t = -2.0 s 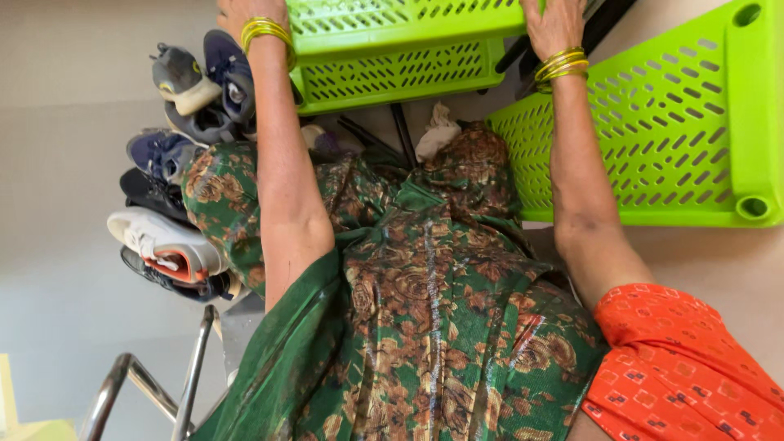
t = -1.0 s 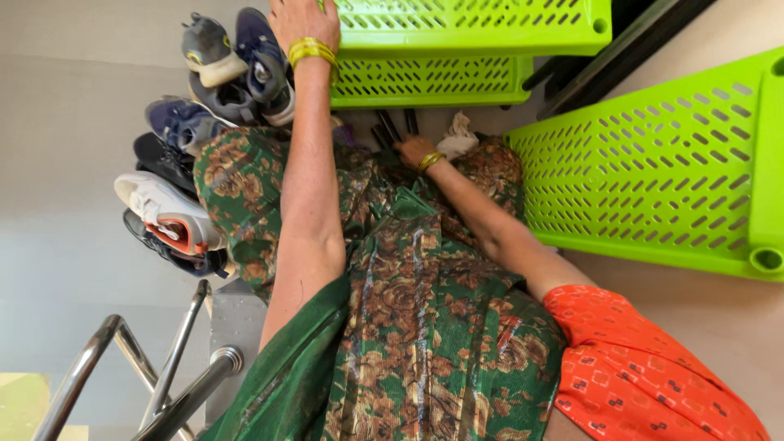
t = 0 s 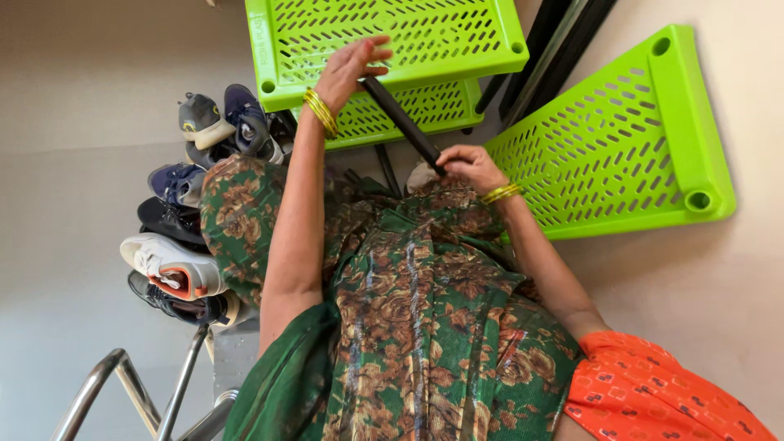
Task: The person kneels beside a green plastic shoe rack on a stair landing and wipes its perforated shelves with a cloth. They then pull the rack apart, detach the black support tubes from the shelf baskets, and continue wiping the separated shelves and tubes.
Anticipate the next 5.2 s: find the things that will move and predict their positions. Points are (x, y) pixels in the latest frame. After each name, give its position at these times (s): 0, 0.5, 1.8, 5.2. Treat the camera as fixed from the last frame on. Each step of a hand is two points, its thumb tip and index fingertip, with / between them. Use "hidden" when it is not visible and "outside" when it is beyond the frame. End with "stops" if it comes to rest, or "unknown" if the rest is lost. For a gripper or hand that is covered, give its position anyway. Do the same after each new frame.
black support tube: (402, 123) (446, 76) outside outside
left hand: (363, 49)/(373, 36) (378, 47)/(386, 37) (504, 18)/outside (496, 23)/outside
right hand: (448, 167)/(442, 163) (504, 112)/(507, 80) outside outside

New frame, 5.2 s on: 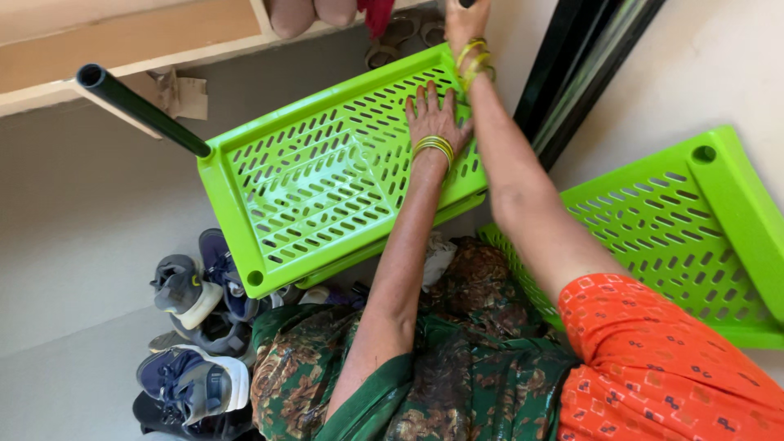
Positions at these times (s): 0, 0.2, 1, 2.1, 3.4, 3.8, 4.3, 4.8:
green plastic shoe rack: (349, 172) (354, 172) (357, 171) (355, 171) (372, 196) (386, 203) (407, 245) (398, 229)
black support tube: (463, 15) (466, 13) (466, 18) (465, 16) (511, 105) stops
left hand: (472, 119)/(448, 88) (473, 117)/(446, 86) (471, 115)/(446, 85) (469, 115)/(445, 88) (427, 169)/(396, 140) (355, 233)/(322, 204) (329, 252)/(291, 235) (332, 257)/(284, 232)
right hand: outside outside outside/(462, 1) outside (468, 125)/(480, 78) (481, 142)/(493, 121) (427, 266)/(414, 264) (393, 293)/(389, 284)

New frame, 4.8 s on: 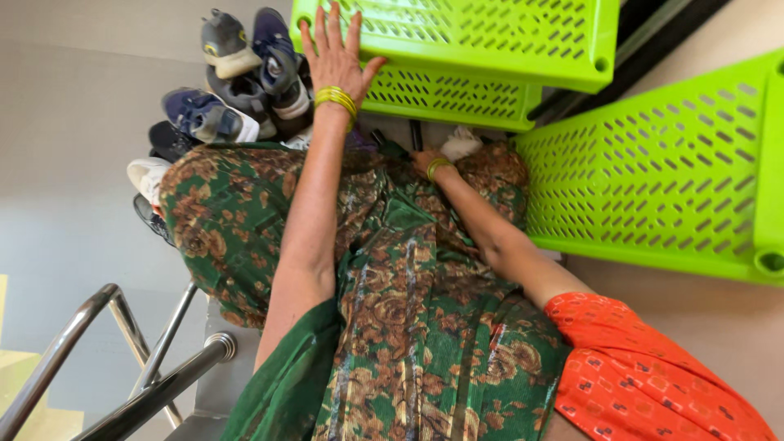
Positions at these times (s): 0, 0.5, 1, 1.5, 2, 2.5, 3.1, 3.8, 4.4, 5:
green plastic shoe rack: (456, 43) (458, 27) (469, 14) (469, 14) (468, 13) (466, 16) (466, 16) (468, 17) (470, 20) (476, 18)
black support tube: (392, 147) (401, 138) (386, 39) outside outside outside outside outside outside outside
left hand: (383, 60)/(354, 11) (382, 58)/(356, 11) (377, 57)/(365, 26) (342, 29)/(331, 2) (315, 10)/outside (319, 11)/outside outside (341, 47)/(316, 9) (335, 35)/(320, 15) (339, 35)/(314, 9)
right hand: (409, 162)/(407, 155) (438, 158)/(420, 142) (410, 37)/(410, 23) outside outside outside (332, 30)/outside (318, 20)/outside outside outside

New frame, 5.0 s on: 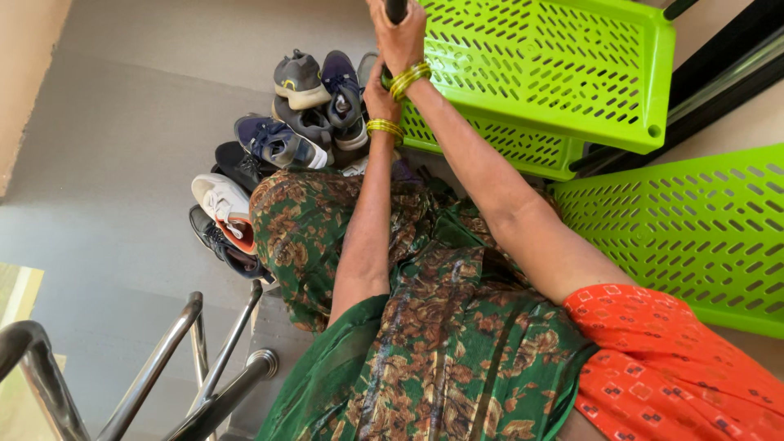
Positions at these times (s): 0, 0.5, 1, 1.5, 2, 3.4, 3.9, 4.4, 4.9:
green plastic shoe rack: (529, 71) (528, 68) (527, 68) (526, 64) (521, 68) (526, 62) (521, 104) (520, 63) (516, 58)
black support tube: (393, 34) (389, 36) (388, 27) (380, 27) (380, 31) (380, 23) (383, 67) (373, 33) (364, 29)
left hand: (403, 76)/(383, 53) (404, 74)/(389, 54) (398, 74)/(379, 53) (394, 79)/(379, 60) (397, 77)/(384, 69) (393, 80)/(375, 63) (394, 72)/(384, 58) (389, 68)/(376, 51) (382, 66)/(361, 50)
right hand: (369, 2)/(374, 19) (359, 17)/(368, 24) (358, 9)/(370, 20) (355, 32)/(372, 45) (361, 56)/(358, 47) (352, 28)/(369, 41) (414, 133)/(410, 124) (412, 182)/(410, 172) (427, 183)/(420, 161)

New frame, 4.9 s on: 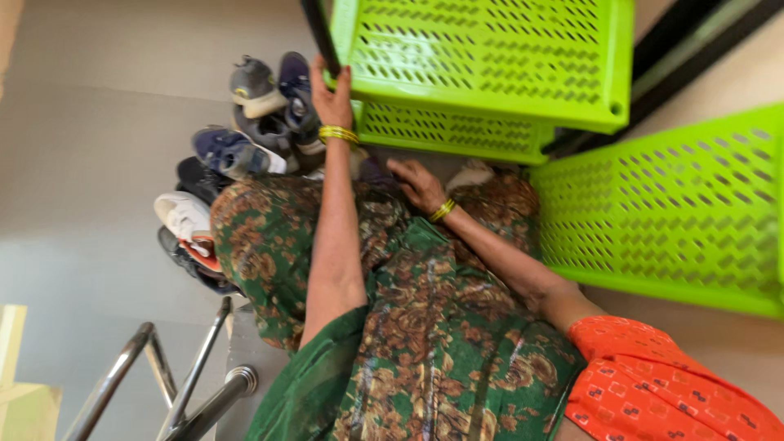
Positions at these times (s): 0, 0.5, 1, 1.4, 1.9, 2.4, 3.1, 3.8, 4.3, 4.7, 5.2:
green plastic shoe rack: (478, 55) (497, 76) (497, 76) (494, 69) (494, 62) (486, 63) (486, 59) (483, 58) (479, 57) stops
black support tube: (321, 34) (331, 50) stops
black support tube: (394, 178) (514, 213) (752, 154) outside outside outside outside outside outside outside outside
left hand: (346, 70)/(323, 54) (430, 102)/(401, 85) (570, 125)/(574, 117) (602, 128)/(615, 91) (598, 136)/(618, 95) (622, 132)/(626, 103) (617, 144)/(639, 90) (612, 143)/(623, 78) (613, 141)/(621, 77) (606, 132)/(619, 74) (606, 141)/(619, 75)
right hand: (403, 185)/(393, 164) (472, 157)/(486, 122) (631, 100)/(686, 58) (666, 103)/(698, 80) (672, 106)/(702, 85) (655, 107)/(682, 79) (678, 61)/(686, 71) (664, 66)/(661, 87) (653, 82)/(654, 89) (649, 72)/(643, 91) (642, 89)/(647, 94)

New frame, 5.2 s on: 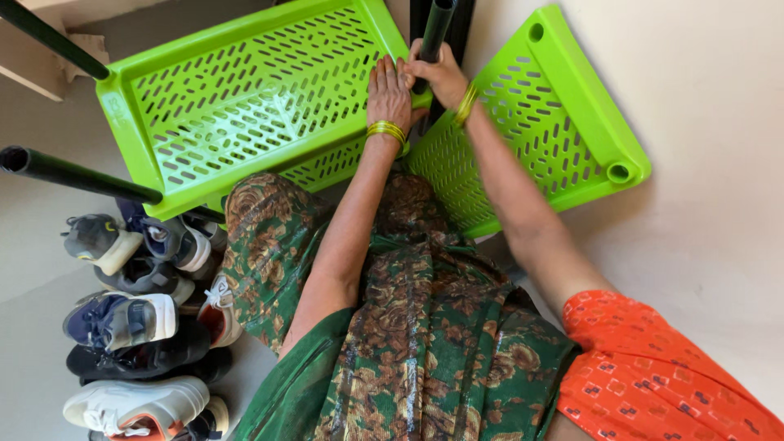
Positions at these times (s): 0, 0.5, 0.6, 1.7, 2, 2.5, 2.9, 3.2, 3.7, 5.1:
green plastic shoe rack: (255, 104) (252, 103) (252, 101) (257, 103) (255, 98) (269, 102) (292, 128) (282, 128) (266, 110) (272, 105)
black support tube: (432, 39) (433, 39) (433, 37) (443, 26) (436, 41) (437, 50) (414, 59) (400, 64) stops
white cloth: (368, 193) (368, 193) (368, 193) (368, 193) (368, 193) (368, 193) (368, 193) (368, 193) (348, 213) (236, 147)
left hand: (424, 112)/(396, 58) (409, 96)/(395, 57) (401, 90)/(394, 55) (409, 91)/(400, 52) (411, 120)/(398, 53) (409, 120)/(377, 61) (356, 141)/(329, 88) (315, 149)/(274, 98) (313, 161)/(272, 109) (227, 169)/(215, 155)
right hand: (405, 64)/(413, 66) (405, 48)/(411, 64) (406, 43)/(408, 60) (412, 31)/(417, 48) (400, 52)/(410, 59) (414, 39)/(417, 52) unknown

